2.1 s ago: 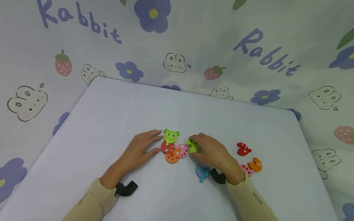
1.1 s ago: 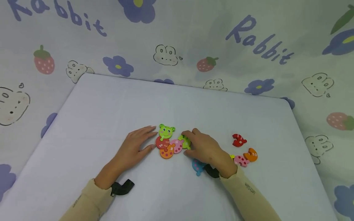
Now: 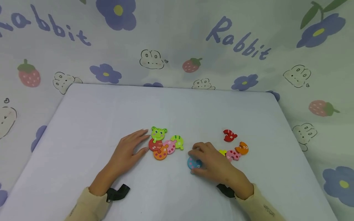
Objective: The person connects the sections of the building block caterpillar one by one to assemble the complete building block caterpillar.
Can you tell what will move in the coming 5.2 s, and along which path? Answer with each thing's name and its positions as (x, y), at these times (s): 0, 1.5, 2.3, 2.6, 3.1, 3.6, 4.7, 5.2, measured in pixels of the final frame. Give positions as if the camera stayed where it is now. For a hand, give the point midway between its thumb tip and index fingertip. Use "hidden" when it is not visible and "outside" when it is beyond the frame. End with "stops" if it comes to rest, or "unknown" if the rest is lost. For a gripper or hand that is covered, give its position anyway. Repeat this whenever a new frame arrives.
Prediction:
blue caterpillar piece: (194, 163) (199, 156) (199, 156) (199, 156) (198, 155) (194, 153) (184, 149) (181, 149)
right hand: (188, 165) (214, 148) (240, 138) (225, 147) (201, 160) (198, 159) (187, 159) (184, 159)

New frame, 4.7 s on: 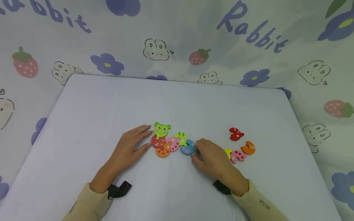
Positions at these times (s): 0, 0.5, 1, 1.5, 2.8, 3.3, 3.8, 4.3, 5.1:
yellow dotted caterpillar piece: (228, 153) (228, 153) (228, 153) (228, 153) (225, 151) (210, 155) (195, 158) (192, 158) (191, 156)
right hand: (191, 157) (188, 158) (197, 149) (230, 133) (224, 154) (208, 159) (193, 161) (191, 160) (190, 161)

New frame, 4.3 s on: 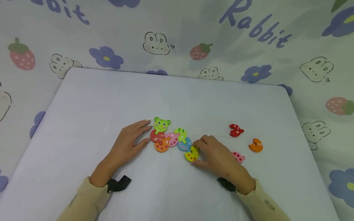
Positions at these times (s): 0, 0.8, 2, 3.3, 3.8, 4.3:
right hand: (190, 156) (190, 157) (191, 155) (220, 137) (233, 133) (235, 132)

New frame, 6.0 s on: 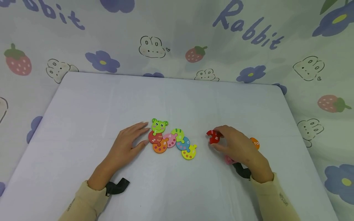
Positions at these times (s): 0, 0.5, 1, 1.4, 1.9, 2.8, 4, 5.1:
red striped caterpillar piece: (213, 137) (204, 144) (197, 146) stops
pink dotted caterpillar piece: (230, 160) hidden hidden hidden hidden hidden (232, 153) (221, 148)
right hand: (211, 140) (201, 148) (194, 150) (195, 149) (195, 150) (210, 147) (226, 155) (216, 151)

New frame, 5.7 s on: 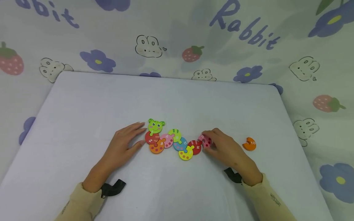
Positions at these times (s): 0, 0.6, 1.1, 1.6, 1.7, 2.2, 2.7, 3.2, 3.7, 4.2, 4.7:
green striped caterpillar piece: (176, 134) (176, 134) (176, 134) (174, 135) (174, 135) (174, 135) (174, 134) (174, 134) (178, 137) (184, 135) (185, 135)
blue caterpillar piece: (180, 144) (180, 144) (180, 144) (178, 145) (177, 146) (177, 145) (177, 145) (177, 145) (184, 147) (192, 143) (192, 143)
yellow dotted caterpillar piece: (186, 153) (186, 153) (186, 153) (182, 156) (181, 156) (182, 155) (182, 155) (182, 155) (190, 157) (199, 151) (200, 150)
red striped caterpillar piece: (195, 147) (195, 147) (195, 147) (192, 150) (191, 150) (191, 149) (191, 149) (191, 149) (198, 149) (206, 142) (206, 143)
pink dotted caterpillar piece: (206, 141) (202, 142) (202, 142) (200, 145) (200, 145) (201, 145) (201, 142) (200, 144) (204, 141) (211, 136) (212, 136)
caterpillar head with joined front segments: (155, 138) (155, 138) (155, 138) (154, 137) (154, 136) (154, 136) (154, 136) (154, 136) (159, 140) (166, 143) (167, 143)
right hand: (201, 144) (198, 145) (199, 145) (197, 147) (197, 149) (198, 149) (198, 146) (196, 147) (201, 145) (210, 137) (236, 138)

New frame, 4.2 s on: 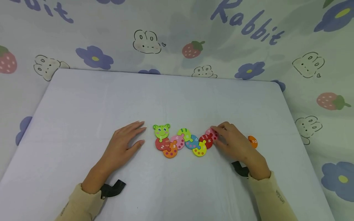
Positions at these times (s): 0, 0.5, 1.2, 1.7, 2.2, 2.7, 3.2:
orange caterpillar tail piece: (253, 141) (253, 142) (253, 142) (253, 144) (245, 144) (231, 142) (222, 142)
right hand: (211, 136) (237, 138) (248, 143) (248, 144) (240, 144) (226, 143) (217, 146)

